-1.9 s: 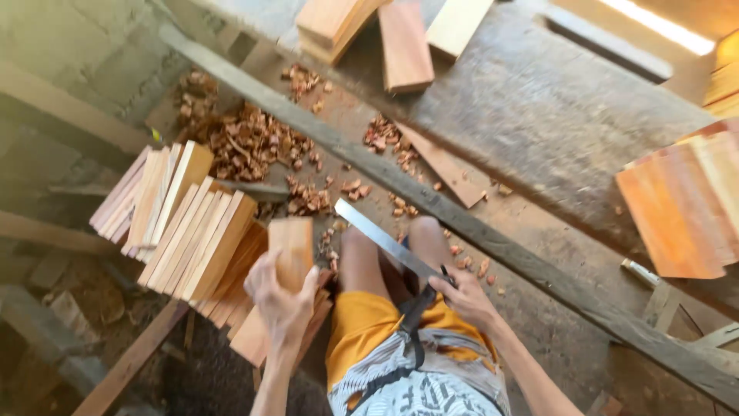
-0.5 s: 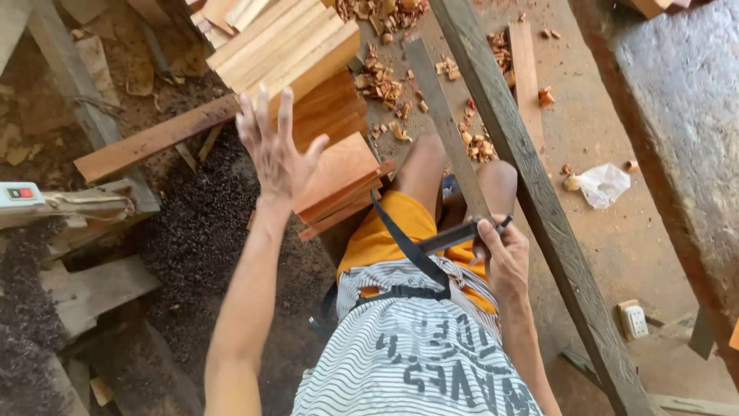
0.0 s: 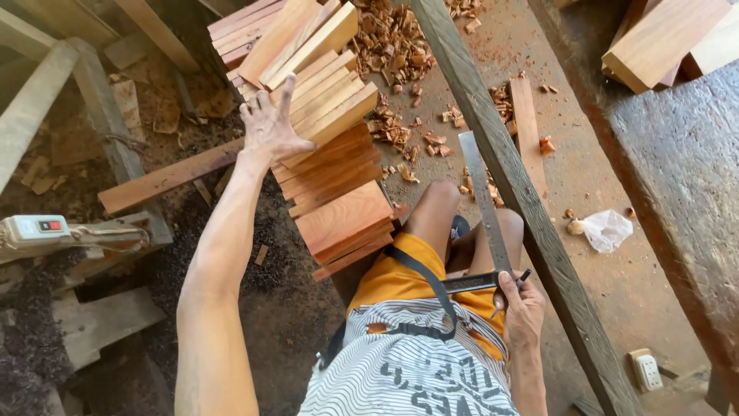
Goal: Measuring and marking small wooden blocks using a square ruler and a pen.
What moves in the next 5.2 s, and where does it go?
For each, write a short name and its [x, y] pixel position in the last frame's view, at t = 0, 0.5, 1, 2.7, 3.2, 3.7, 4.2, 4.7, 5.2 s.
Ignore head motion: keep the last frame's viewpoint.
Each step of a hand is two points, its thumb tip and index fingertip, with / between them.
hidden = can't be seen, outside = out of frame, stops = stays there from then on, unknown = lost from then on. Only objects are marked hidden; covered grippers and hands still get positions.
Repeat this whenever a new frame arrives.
metal try square with black handle: [491, 225] [491, 228] [508, 242] hidden [490, 177] [393, 178] [392, 170] [388, 176] [359, 175]
pen with black cap: [520, 281] [522, 280] [532, 298] hidden [517, 233] [439, 225] [437, 219] [433, 222] [402, 221]
reddish wooden block: [344, 217] [344, 217] [344, 217] [344, 217] [344, 217] [361, 199] [361, 192] [359, 199] [366, 201]
bunch of pale wooden blocks: [321, 98] [275, 17] [281, 12] [288, 31] hidden hidden hidden hidden hidden
tan wooden block: [341, 114] [302, 43] [299, 33] [308, 49] hidden hidden hidden hidden hidden
left hand: [312, 150]/[286, 73] [274, 91]/[225, 28] [275, 76]/[241, 13] outside/[237, 10] [345, 162]/[323, 124] [362, 230]/[354, 184] [363, 206]/[348, 174] [381, 218]/[366, 196] [383, 248]/[381, 203]
right hand: [504, 276]/[498, 275] [506, 277]/[501, 275] [514, 294]/[506, 296] unknown

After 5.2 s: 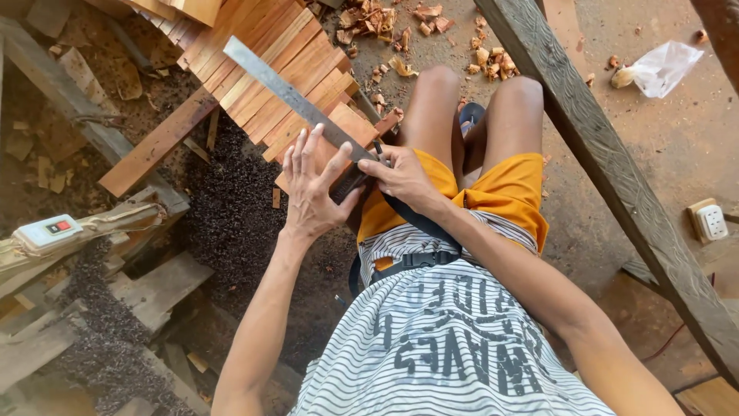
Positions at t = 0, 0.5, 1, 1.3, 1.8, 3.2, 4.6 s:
metal try square with black handle: [314, 116] [311, 107] [307, 106] [304, 102] [295, 115] [284, 125] [287, 120]
pen with black cap: [380, 154] [378, 148] [377, 148] [412, 126] [363, 108] [272, 110] [352, 163]
reddish wooden block: [329, 144] [327, 141] [324, 141] [322, 141] [313, 158] [299, 169] [295, 163]
left hand: [364, 191]/[346, 143] [356, 182]/[350, 155] [355, 182]/[350, 154] [352, 181]/[347, 154] [350, 186]/[338, 159] [337, 193]/[326, 165] [332, 186]/[322, 159]
right hand: [363, 162]/[368, 170] [361, 157]/[358, 162] [360, 157]/[355, 160] [396, 123]/[383, 131] [355, 104]/[343, 98] [271, 110]/[263, 109] [351, 156]/[350, 155]

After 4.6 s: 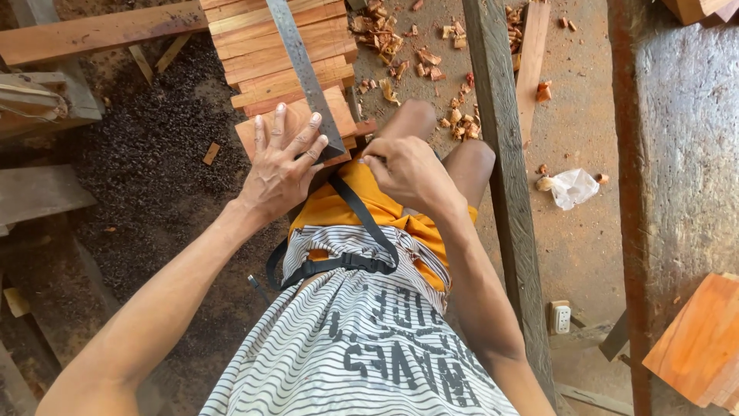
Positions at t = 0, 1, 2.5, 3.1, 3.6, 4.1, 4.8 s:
metal try square with black handle: [312, 87] [460, 158] [331, 136] [333, 131] [335, 131] [338, 134] [340, 153]
pen with black cap: [363, 158] [494, 201] [392, 168] [391, 163] [418, 148] [376, 131] [388, 197]
reddish wooden block: [296, 129] [313, 140] [298, 134] [298, 130] [299, 130] [302, 133] [301, 149]
left hand: [319, 169]/[324, 140] [309, 177]/[309, 123] [297, 127]/[291, 103] [306, 133]/[295, 104] [306, 133]/[295, 103] [305, 131]/[297, 103] [300, 135]/[290, 112]
right hand: [365, 152]/[363, 150] [481, 186]/[483, 191] [374, 157]/[373, 178] [367, 154]/[368, 178] [393, 120]/[382, 135] [365, 126]/[364, 110] [370, 175]/[372, 180]

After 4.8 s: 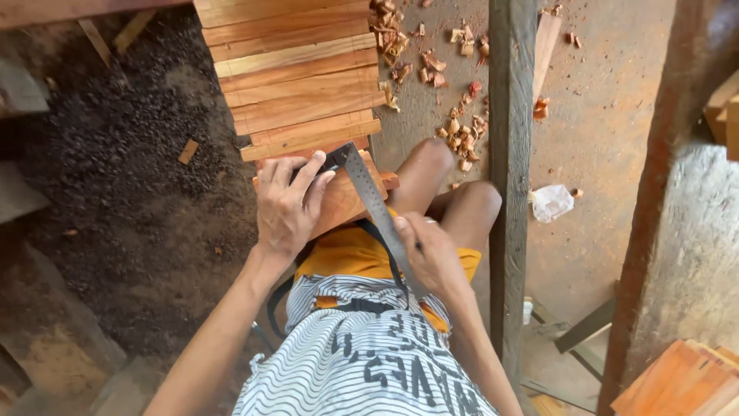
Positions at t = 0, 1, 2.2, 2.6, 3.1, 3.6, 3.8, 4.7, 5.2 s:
metal try square with black handle: [372, 199] [374, 210] [380, 225] [381, 224] [403, 218] [431, 218] [447, 228] [363, 178] [466, 173]
pen with black cap: [418, 246] [415, 250] [420, 188] [414, 202] [444, 279] [407, 254] [444, 259] [468, 253] [481, 250]
reddish wooden block: [333, 196] [326, 186] [332, 184] [335, 186] [349, 193] [343, 134] [323, 149] [338, 209] [342, 201]
left hand: [331, 180]/[322, 156] [333, 199]/[329, 161] [334, 198]/[341, 167] [337, 198]/[341, 170] [336, 222]/[336, 199] [339, 145]/[333, 117] [294, 164]/[287, 153] [308, 181]/[315, 176] [373, 217]/[328, 162]
right hand: [401, 222]/[400, 224] [393, 231]/[389, 249] [411, 183]/[411, 162] [396, 193]/[397, 179] [429, 257]/[413, 242] [383, 245]/[392, 235] [416, 249]/[422, 249] [380, 234]/[394, 218] [451, 234]/[456, 237]

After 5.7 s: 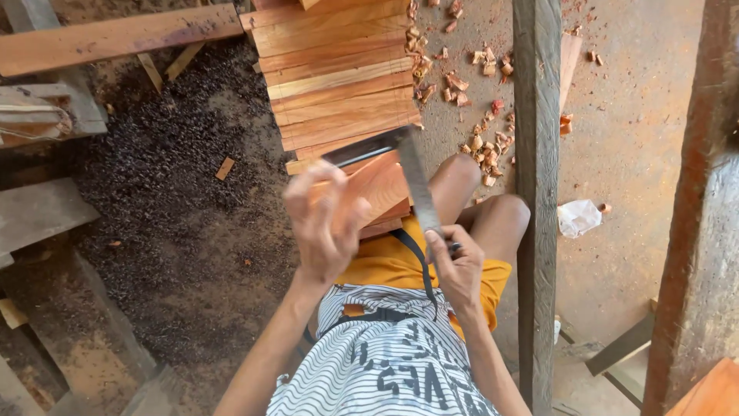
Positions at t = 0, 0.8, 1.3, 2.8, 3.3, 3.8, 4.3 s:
metal try square with black handle: [417, 179] [373, 177] [372, 171] [372, 171] [372, 184] [484, 206] [458, 195]
pen with black cap: [451, 247] [427, 193] [426, 188] [404, 161] [468, 230] [494, 278] [502, 286]
reddish wooden block: [364, 194] [343, 167] [341, 160] [337, 149] [341, 169] [340, 202] [354, 203]
left hand: [373, 199]/[351, 167] [340, 168]/[331, 146] [342, 166]/[330, 145] [339, 160]/[327, 138] [335, 165]/[324, 145] [390, 247]/[384, 204] [334, 193]/[343, 168]
right hand: [435, 232]/[433, 237] [402, 186]/[405, 183] [403, 183]/[406, 177] [403, 147]/[395, 146] [442, 198]/[433, 208] [467, 253]/[461, 242] [471, 264]/[468, 263]

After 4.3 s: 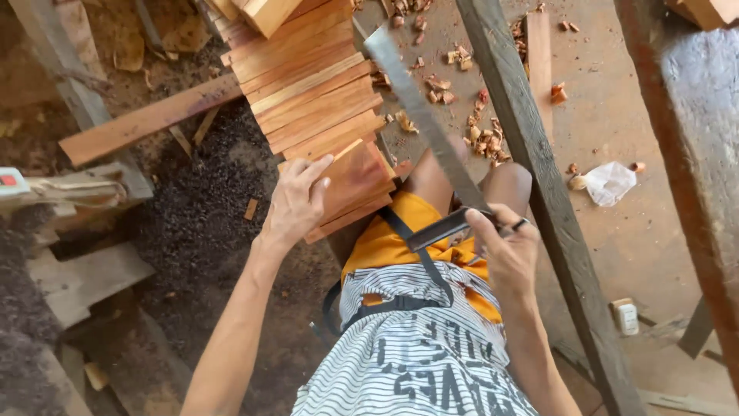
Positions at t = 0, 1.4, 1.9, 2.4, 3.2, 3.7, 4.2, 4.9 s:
metal try square with black handle: [441, 148] [346, 109] [344, 103] [343, 108] [347, 115] [391, 106] [379, 107] [335, 91]
pen with black cap: [513, 226] [394, 193] [400, 170] [397, 121] [383, 176] [428, 168] [427, 179] [394, 178]
reddish wooden block: [344, 183] [340, 153] [338, 150] [332, 160] [334, 162] [344, 160] [345, 159] [345, 141]
left hand: [327, 181]/[330, 158] [363, 193]/[366, 166] [362, 190]/[366, 163] [359, 191]/[364, 165] [357, 195]/[363, 163] [336, 186]/[328, 123] [330, 176]/[327, 136] [361, 187]/[366, 147]
right hand: [474, 213]/[472, 213] [374, 170]/[370, 178] [382, 164]/[377, 172] [395, 97]/[383, 109] [367, 173]/[365, 176] [408, 168]/[403, 172] [407, 174]/[408, 181] [373, 163]/[371, 170]

